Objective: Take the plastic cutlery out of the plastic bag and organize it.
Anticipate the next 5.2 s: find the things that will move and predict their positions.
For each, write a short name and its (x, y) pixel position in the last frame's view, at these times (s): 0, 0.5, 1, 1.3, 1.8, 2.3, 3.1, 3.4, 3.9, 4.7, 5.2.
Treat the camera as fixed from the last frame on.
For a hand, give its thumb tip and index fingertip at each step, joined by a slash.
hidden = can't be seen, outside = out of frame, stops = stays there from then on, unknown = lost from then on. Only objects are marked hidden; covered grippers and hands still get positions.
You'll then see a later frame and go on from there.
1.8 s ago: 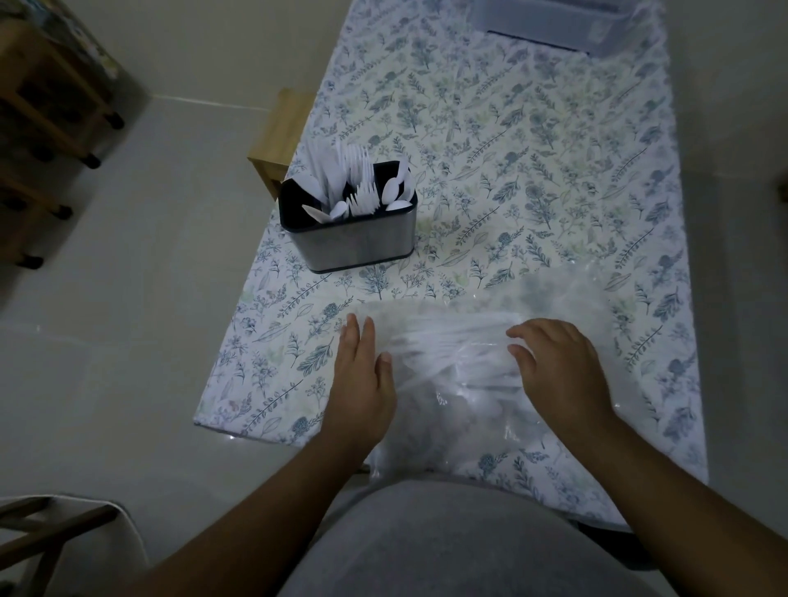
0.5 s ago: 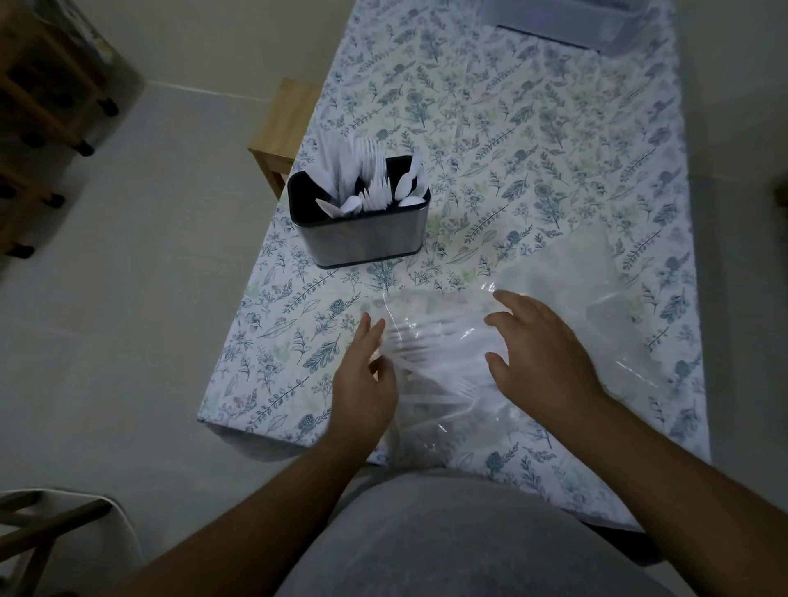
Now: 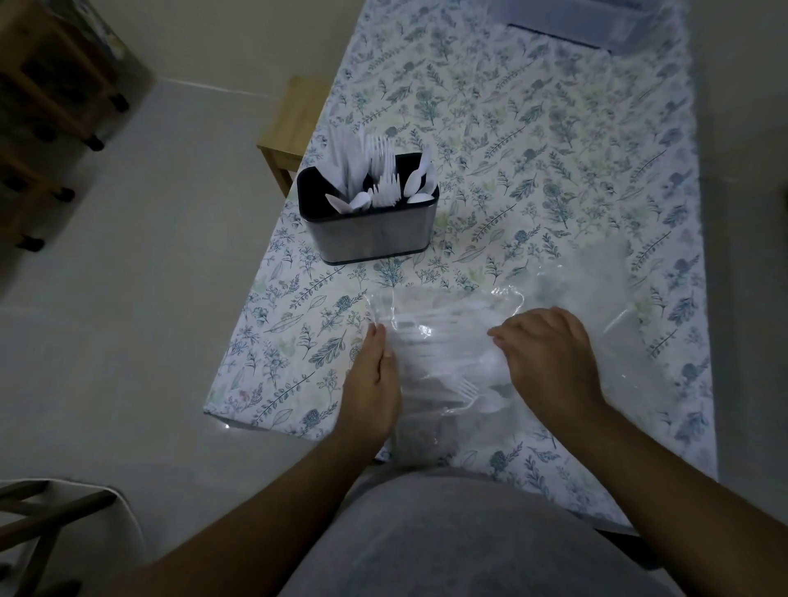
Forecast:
clear plastic bag: (523, 345) (537, 320) (530, 312) (530, 315) (524, 315) (530, 313) (531, 312) (523, 313) (542, 296) (515, 287) (511, 279)
bunch of mixed white plastic cutlery: (449, 351) (432, 352) (429, 354) (431, 358) (436, 358) (451, 357) (414, 362) (401, 372) (354, 379) (403, 328) (402, 328)
left hand: (388, 349)/(382, 324) (392, 346)/(380, 325) (397, 341)/(374, 328) (414, 334)/(415, 318) (436, 387)/(423, 319) (432, 355)/(429, 327) (392, 382)/(377, 364) (384, 391)/(369, 376) (337, 420)/(331, 411) (427, 376)/(388, 365) (412, 379)/(382, 354)
right hand: (510, 341)/(500, 334) (468, 327)/(453, 318) (452, 358)/(459, 349) (429, 369)/(448, 356) (461, 340)/(452, 319) (463, 334)/(458, 312) (456, 349)/(456, 289) (427, 368)/(420, 297) (454, 361)/(442, 304) (451, 391)/(438, 385) (453, 373)/(438, 340)

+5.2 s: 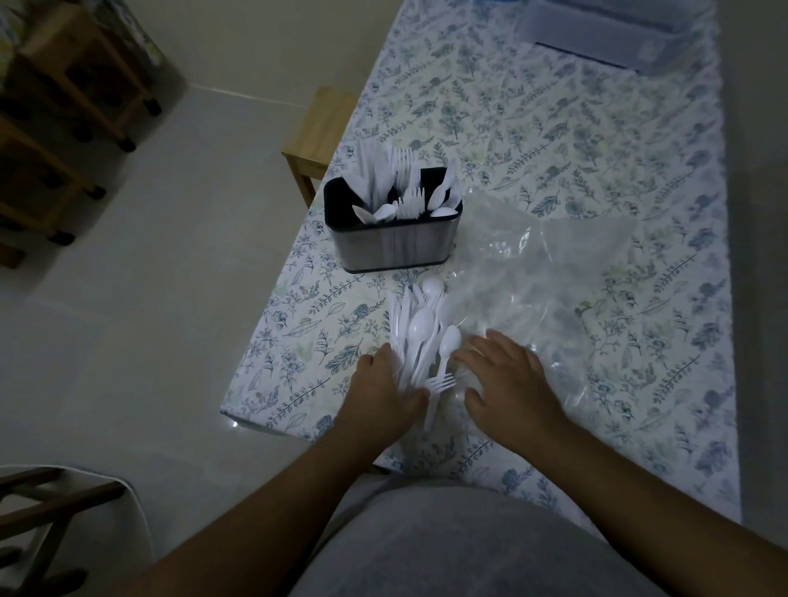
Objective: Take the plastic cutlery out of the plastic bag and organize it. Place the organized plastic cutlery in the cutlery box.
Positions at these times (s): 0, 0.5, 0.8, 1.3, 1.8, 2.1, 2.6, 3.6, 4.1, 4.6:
bunch of white plastic knives: hidden hidden hidden hidden (388, 325) (392, 323) (372, 324) (485, 286) (435, 320) (448, 330)
left hand: (426, 390)/(398, 364) (377, 357)/(363, 332) (378, 364)/(375, 368) (378, 351)/(374, 355) (411, 342)/(372, 328) (409, 342)/(371, 323) (383, 340)/(365, 339) (390, 329)/(441, 339) (411, 295)/(416, 286) (443, 318)/(447, 316)
right hand: (468, 387)/(454, 353) (441, 402)/(417, 362) (453, 388)/(442, 362) (428, 415)/(400, 374) (450, 401)/(439, 377) (450, 403)/(436, 378) (446, 387)/(434, 358) (447, 292)/(453, 283) (412, 356)/(421, 345) (429, 357)/(421, 366)

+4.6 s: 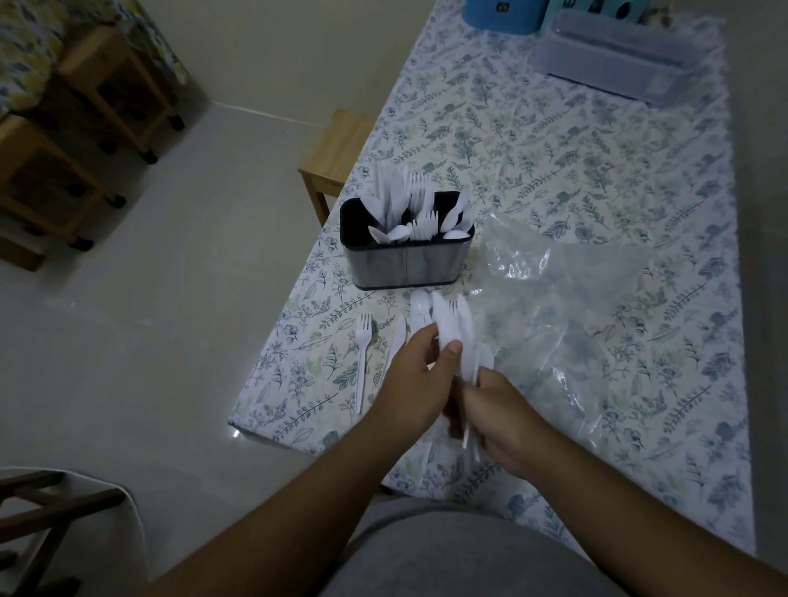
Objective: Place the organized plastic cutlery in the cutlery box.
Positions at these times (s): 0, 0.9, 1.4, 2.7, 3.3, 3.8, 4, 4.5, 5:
bunch of white plastic knives: (458, 351) (480, 361) (490, 349) (517, 343) (485, 376) (493, 364) (494, 365) (491, 363) (505, 356)
left hand: (453, 339)/(457, 336) (388, 358)/(382, 355) (450, 348)/(452, 340) (401, 364)/(403, 368) (478, 350)/(491, 325) (416, 354)/(410, 368) (439, 362)/(417, 371) (433, 358)/(418, 370) (414, 353)/(406, 356)
right hand: (438, 377)/(429, 386) (464, 367)/(456, 374) (456, 347)/(447, 341) (483, 364)/(481, 366) (462, 389)/(456, 384) (466, 371)/(467, 389) (467, 374)/(469, 389) (468, 373)/(470, 383) (480, 369)/(482, 379)

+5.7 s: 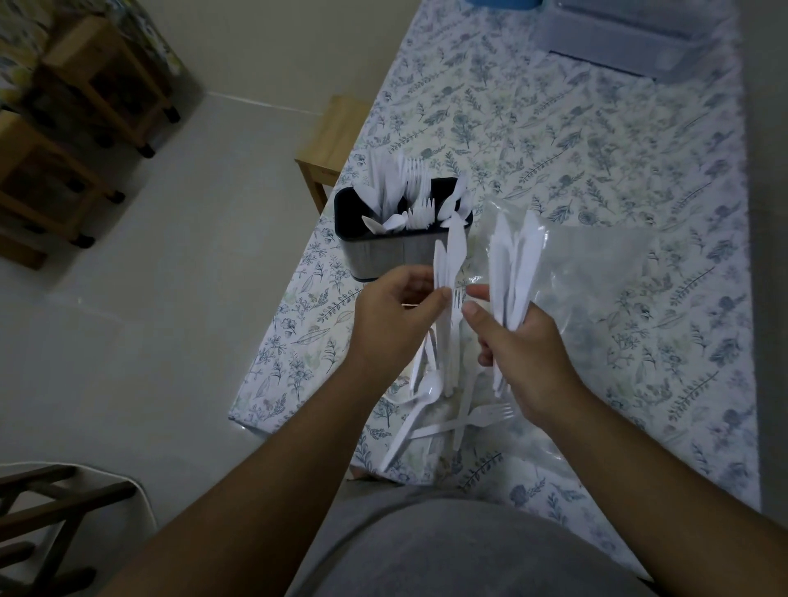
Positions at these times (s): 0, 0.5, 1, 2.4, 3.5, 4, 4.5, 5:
bunch of mixed white plastic cutlery: (437, 382) (437, 382) (437, 382) (437, 382) (426, 351) (405, 333) stops
bunch of white plastic knives: (511, 289) (511, 308) (508, 362) (533, 343) (524, 360) (562, 345) (496, 289) (449, 322)
left hand: (446, 294)/(442, 282) (447, 320)/(444, 308) (436, 359)/(439, 355) (418, 353)/(405, 359) (441, 403)/(422, 347) (423, 338)/(436, 334) (466, 291)/(481, 282) (455, 335)/(471, 345)
right hand: (467, 302)/(469, 292) (489, 311)/(481, 317) (479, 370)/(480, 377) (497, 349)/(498, 362) (496, 360)/(499, 358) (530, 333)/(525, 351) (468, 314)/(470, 317) (451, 359)/(437, 332)

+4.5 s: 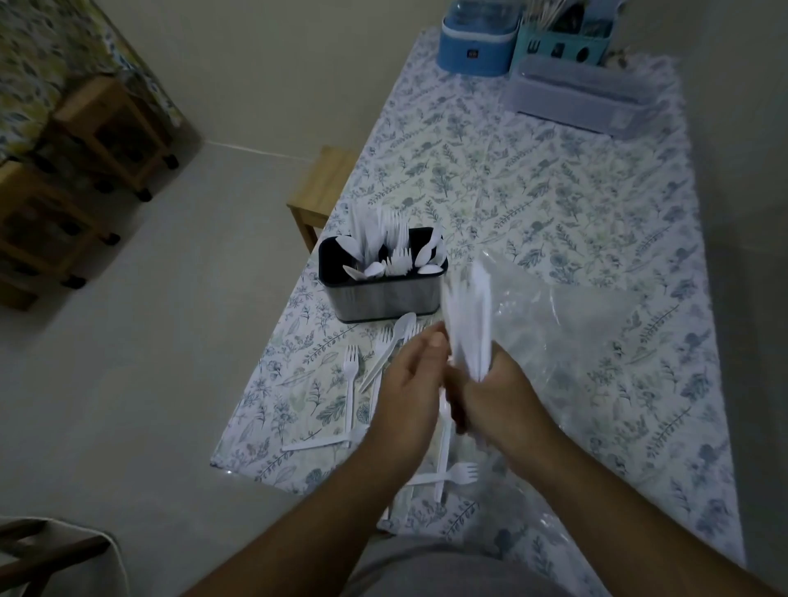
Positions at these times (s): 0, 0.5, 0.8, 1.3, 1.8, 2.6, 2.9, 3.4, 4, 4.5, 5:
bunch of white plastic knives: (468, 332) (426, 365) (408, 358) (281, 165) (318, 223) (332, 266) stops
bunch of white plastic forks: hidden hidden hidden hidden hidden hidden (349, 436) (376, 414) (456, 433) (453, 416) (452, 418)
white plastic fork: (350, 388) (350, 388) (350, 388) (350, 388) (350, 388) (350, 388) (350, 388) (350, 388) (351, 387) (449, 403) hidden
left hand: (439, 336)/(454, 326) (431, 377)/(447, 387) (407, 373)/(426, 376) (280, 194)/(297, 193) (313, 244)/(326, 233) (306, 290)/(290, 261) (342, 425)/(333, 422) (377, 417)/(372, 430) (344, 358)/(336, 363) (449, 386)/(447, 394) (441, 373)/(444, 375)
right hand: (442, 357)/(445, 359) (428, 401)/(414, 374) (414, 383)/(401, 368) (280, 191)/(279, 192) (307, 241)/(313, 232) (338, 261)/(348, 216) (385, 370)/(383, 358) (397, 420)/(391, 409) (441, 413)/(430, 414) (450, 398)/(439, 389) (442, 410)/(439, 406)

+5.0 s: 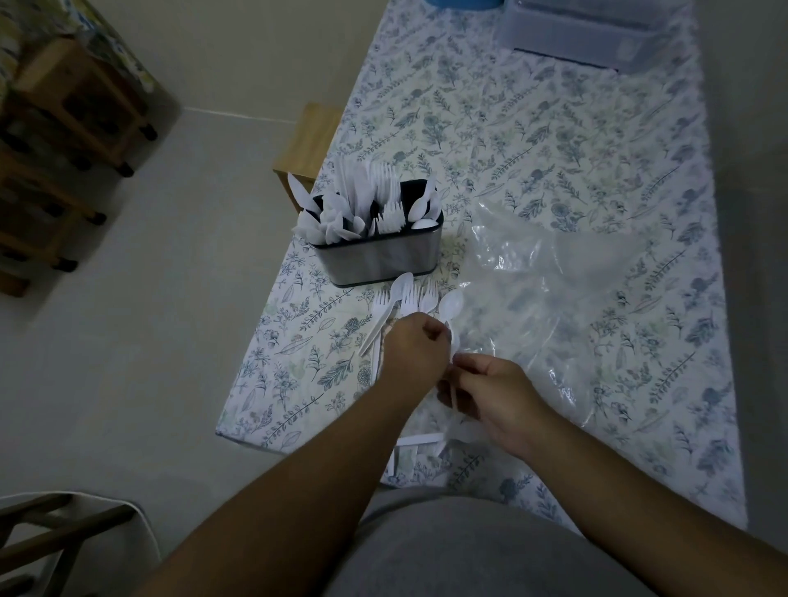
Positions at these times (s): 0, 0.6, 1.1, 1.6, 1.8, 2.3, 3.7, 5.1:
bunch of white plastic forks: (453, 375) (448, 374) (466, 369) (471, 368) (468, 356) (479, 364) (470, 370) (507, 382)
left hand: (441, 332)/(444, 334) (420, 323)/(415, 313) (411, 324)/(406, 323) (408, 320)/(404, 313) (437, 325)/(432, 312) (422, 329)/(419, 323) (388, 326)/(394, 321) (457, 430)/(456, 418)
right hand: (444, 369)/(439, 365) (444, 362)/(433, 352) (457, 362)/(452, 359) (462, 359)/(458, 355) (463, 348)/(454, 344) (471, 358)/(471, 349) (462, 371)/(459, 357) (498, 379)/(497, 363)

